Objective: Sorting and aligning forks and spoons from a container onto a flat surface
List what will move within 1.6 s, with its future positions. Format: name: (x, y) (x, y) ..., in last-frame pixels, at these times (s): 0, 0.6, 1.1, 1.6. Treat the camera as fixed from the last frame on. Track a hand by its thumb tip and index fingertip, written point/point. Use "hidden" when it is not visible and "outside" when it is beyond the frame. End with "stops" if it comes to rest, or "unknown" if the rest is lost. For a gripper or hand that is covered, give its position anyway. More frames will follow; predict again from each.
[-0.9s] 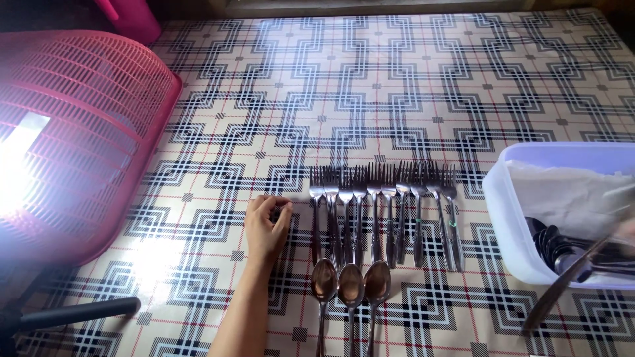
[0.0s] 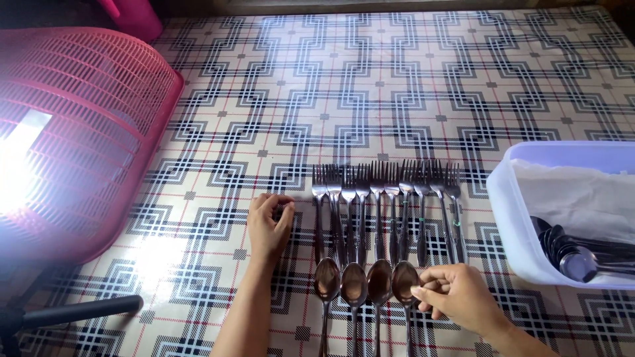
right hand: (414, 288)/(416, 285) (435, 281)/(438, 278) (577, 236)/(570, 222) (557, 242)/(557, 230)

